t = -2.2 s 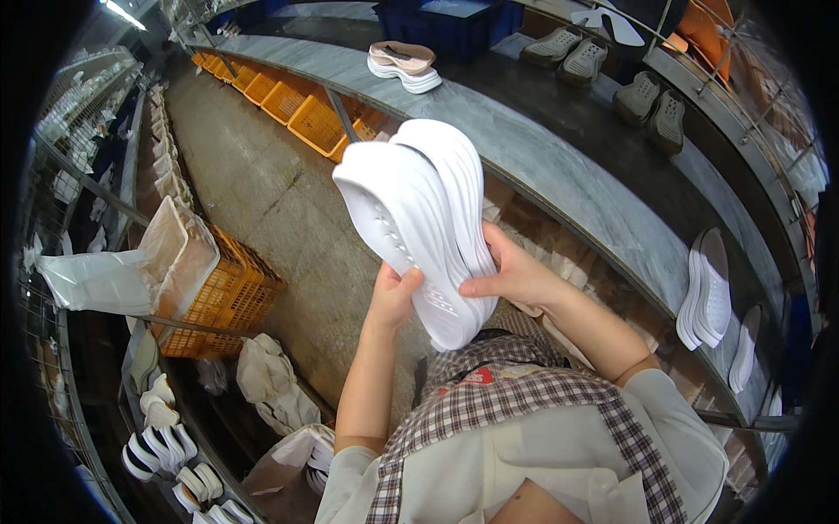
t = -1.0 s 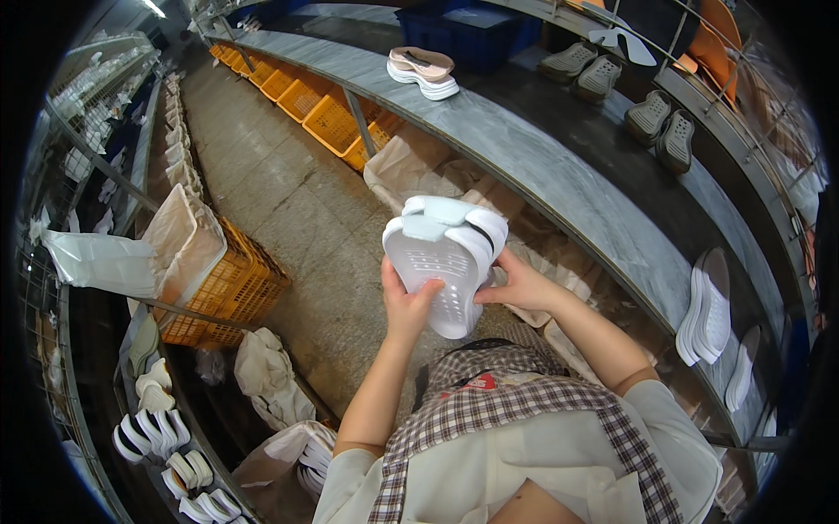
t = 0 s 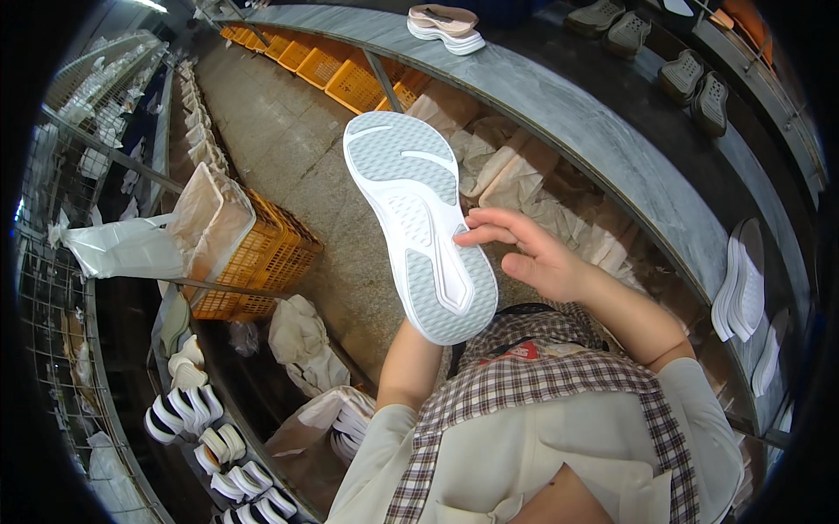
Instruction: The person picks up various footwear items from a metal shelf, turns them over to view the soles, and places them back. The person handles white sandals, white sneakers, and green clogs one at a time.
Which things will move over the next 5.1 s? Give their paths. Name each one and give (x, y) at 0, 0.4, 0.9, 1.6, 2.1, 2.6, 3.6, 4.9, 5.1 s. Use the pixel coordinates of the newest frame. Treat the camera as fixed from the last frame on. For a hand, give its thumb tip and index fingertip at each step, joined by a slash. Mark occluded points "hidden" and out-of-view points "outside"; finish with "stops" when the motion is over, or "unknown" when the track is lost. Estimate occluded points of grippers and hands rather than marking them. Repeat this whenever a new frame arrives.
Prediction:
white sole with grey tread: (419, 225) (444, 205) (714, 229) (718, 247) (704, 263) stops
white sole with grey tread: (474, 219) (475, 204) (476, 184) (516, 194) (706, 224) (727, 248) stops
green sole with tan tread: (712, 101) (712, 101) (712, 101) (712, 101) (712, 101) (712, 101) hidden (483, 230) (483, 228)
green sole with tan tread: (707, 119) (707, 119) (707, 119) (707, 119) (707, 119) (707, 119) hidden (517, 237) (517, 235)
left hand: (427, 229)/(458, 218) (449, 207)/(479, 200) (474, 162)/(532, 151) (528, 177)/(543, 177) (633, 217)/(633, 185) (553, 241)/(555, 235) (517, 250)/(518, 248) (495, 241)/(522, 232) (494, 238)/(521, 231)
right hand: (502, 267)/(470, 212) (484, 306)/(491, 223) (723, 282)/(715, 250) (711, 292)/(688, 278) (707, 267)/(717, 247) (733, 253)/(742, 242) (710, 127)/(711, 130) (503, 187)/(488, 181) (503, 188)/(488, 180)

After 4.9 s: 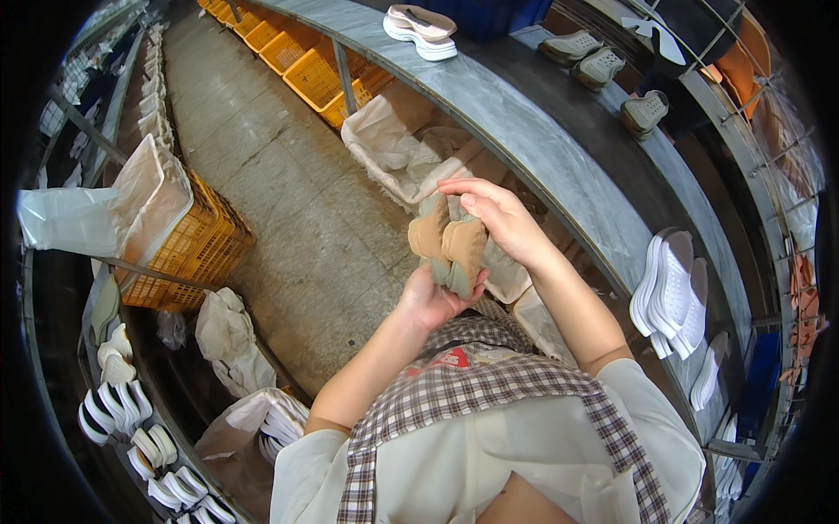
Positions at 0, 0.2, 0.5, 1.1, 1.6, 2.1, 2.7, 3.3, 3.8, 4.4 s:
green sole with tan tread: (429, 238) (429, 237) (433, 235) (395, 211) (416, 196) (415, 242) (406, 203) (373, 224) (378, 224) (383, 223)
green sole with tan tread: (464, 249) (464, 247) (471, 243) (437, 195) (455, 156) (459, 229) (462, 192) (400, 202) (387, 214) (525, 158)
left hand: (440, 250)/(468, 244) (439, 248)/(467, 243) (425, 230)/(452, 225) (386, 202)/(414, 187) (413, 217)/(403, 181) (422, 215)/(440, 207) (435, 236)/(382, 192) (373, 206)/(406, 188) (384, 204)/(414, 194) (367, 211)/(405, 194)
right hand: (462, 197)/(444, 189) (462, 198)/(445, 188) (478, 192)/(453, 189) (479, 195)/(446, 194) (444, 268)/(454, 189) (483, 226)/(463, 197) (484, 253)/(469, 222) (455, 283)/(441, 229) (448, 281)/(430, 235) (590, 206)/(540, 171)

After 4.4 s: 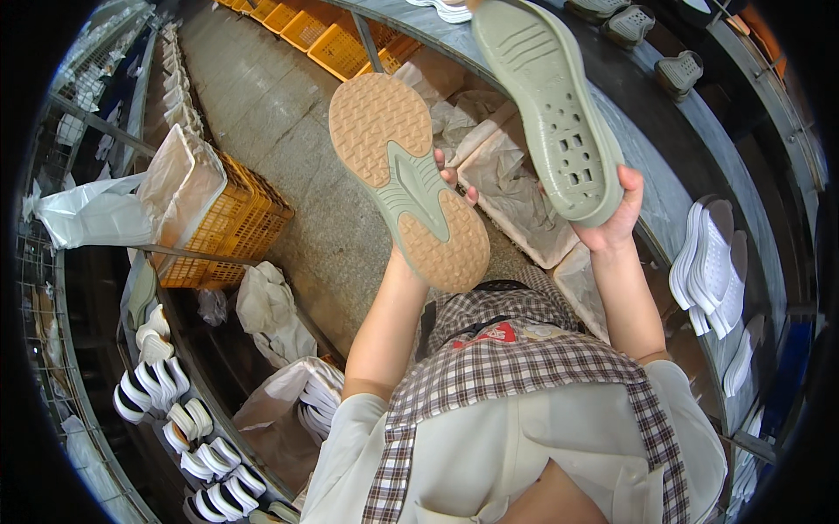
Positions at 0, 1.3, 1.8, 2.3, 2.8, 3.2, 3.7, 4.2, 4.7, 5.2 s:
green sole with tan tread: (409, 183) (519, 154) (667, 168) stops
green sole with tan tread: (553, 111) (543, 173) (639, 180) stops
green sole with tan tread: (680, 69) (680, 69) (680, 69) (680, 69) (652, 61) (624, 55) (327, 175) (316, 125) (310, 91) (265, 74)
green sole with tan tread: (671, 85) (671, 85) (671, 85) (654, 80) (633, 75) (611, 72) (371, 159) (351, 123) (347, 103) (302, 66)
left hand: (394, 172)/(432, 154) (517, 193)/(503, 157) (542, 209)/(540, 183) (537, 209)/(532, 192) (505, 231)/(492, 220) (457, 200)/(443, 180) (329, 173)/(334, 165) (328, 125)/(349, 115) (321, 102)/(346, 95) (268, 70)/(288, 62)
right hand: (625, 163)/(571, 127) (513, 231)/(565, 173) (677, 167)/(657, 162) (689, 100)/(679, 102) (678, 62)/(672, 62) (652, 91)/(645, 90) (370, 184)/(379, 146) (339, 78)/(333, 80) (335, 54)/(318, 61) (301, 45)/(295, 50)

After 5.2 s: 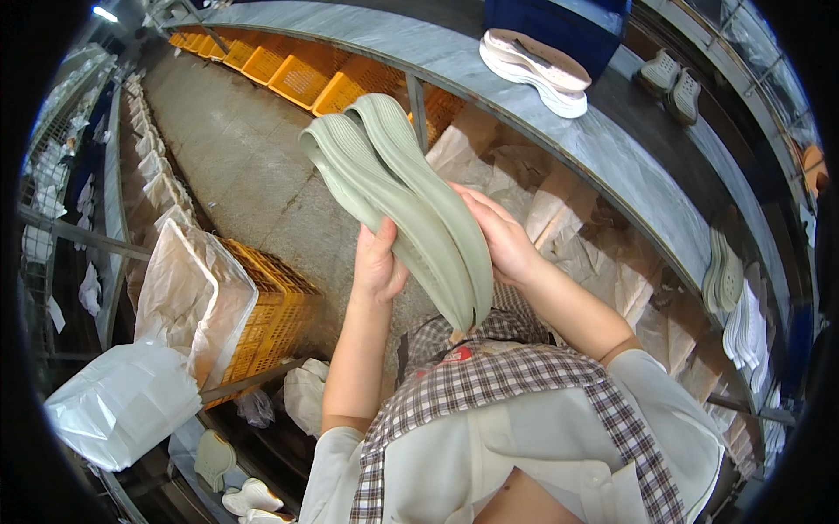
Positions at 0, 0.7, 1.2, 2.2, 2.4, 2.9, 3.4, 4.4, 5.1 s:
green sole with tan tread: (391, 225) (354, 220) (343, 210) (386, 241) (376, 236) (367, 234) (314, 256) (322, 254) (551, 224)
green sole with tan tread: (430, 199) (408, 180) (397, 169) (416, 200) (412, 199) (405, 199) (450, 164) (417, 197) (358, 248)
left hand: (388, 215)/(395, 185) (384, 235)/(379, 190) (387, 235)/(378, 194) (389, 220)/(405, 205) (384, 223)/(396, 206) (383, 227)/(376, 199) (315, 237)/(347, 212) (321, 234)/(351, 211) (357, 236)/(377, 207)
right hand: (468, 192)/(434, 184) (432, 225)/(415, 187) (420, 269)/(414, 183) (455, 214)/(434, 204) (476, 219)/(439, 216) (452, 268)/(440, 226) (514, 181)/(461, 180) (476, 235)/(435, 206) (439, 245)/(404, 244)

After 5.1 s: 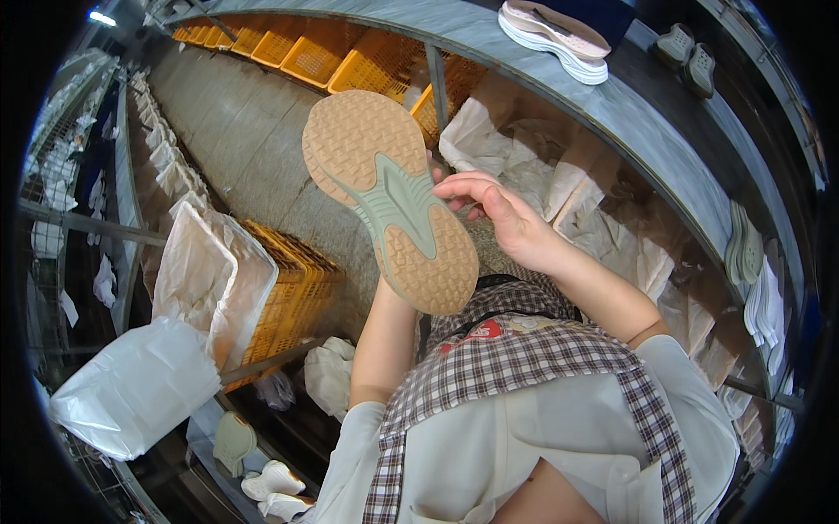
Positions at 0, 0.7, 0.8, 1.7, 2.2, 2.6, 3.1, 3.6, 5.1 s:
green sole with tan tread: (581, 179) (705, 176) (727, 199) hidden hidden (730, 215) stops
green sole with tan tread: (391, 203) (684, 174) (710, 204) hidden hidden (714, 217) stops
green sole with tan tread: (701, 68) (701, 68) (701, 68) (707, 79) (710, 87) (638, 96) (443, 187) (431, 197) (400, 172)
green sole with tan tread: (694, 83) (694, 83) (694, 83) hidden hidden (602, 99) (490, 201) (471, 209) (437, 122)
left hand: (389, 192)/(408, 164) (545, 195)/(547, 168) (543, 209)/(546, 195) (530, 231)/(525, 221) (518, 229)/(512, 222) (559, 163)/(524, 130) (428, 192)/(451, 181) (419, 191)/(451, 178) (413, 177)/(407, 149)
right hand: (480, 191)/(440, 195) (706, 177)/(691, 170) (729, 192)/(717, 191) (700, 102)/(697, 103) (719, 104)/(715, 99) (690, 200)/(670, 157) (491, 176)/(471, 145) (466, 171)/(443, 151) (455, 230)/(443, 146)

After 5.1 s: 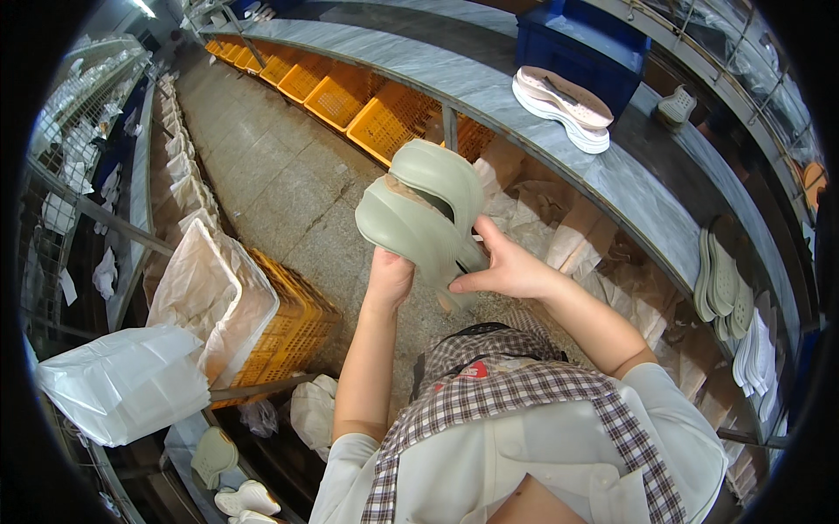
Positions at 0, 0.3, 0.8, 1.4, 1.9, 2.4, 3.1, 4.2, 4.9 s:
green sole with tan tread: (409, 233) (416, 254) (420, 222) (370, 257) (350, 267) (364, 274) (473, 232) (680, 211) (680, 211)
green sole with tan tread: (446, 190) (455, 206) (469, 221) (478, 212) (484, 217) (470, 232) (501, 246) (661, 222) (661, 222)
left hand: (420, 238)/(416, 210) (404, 221)/(408, 199) (428, 241)/(421, 217) (377, 260)/(404, 233) (349, 271)/(392, 227) (366, 268)/(399, 245) (473, 259)/(448, 223) (533, 260)/(531, 255) (502, 268)/(497, 264)
right hand: (452, 290)/(450, 211) (466, 263)/(465, 202) (496, 243)/(474, 212) (533, 226)/(483, 214) (538, 232)/(491, 217) (528, 246)/(483, 215) (477, 286)/(522, 221) (681, 140)/(684, 142) (699, 125)/(695, 127)

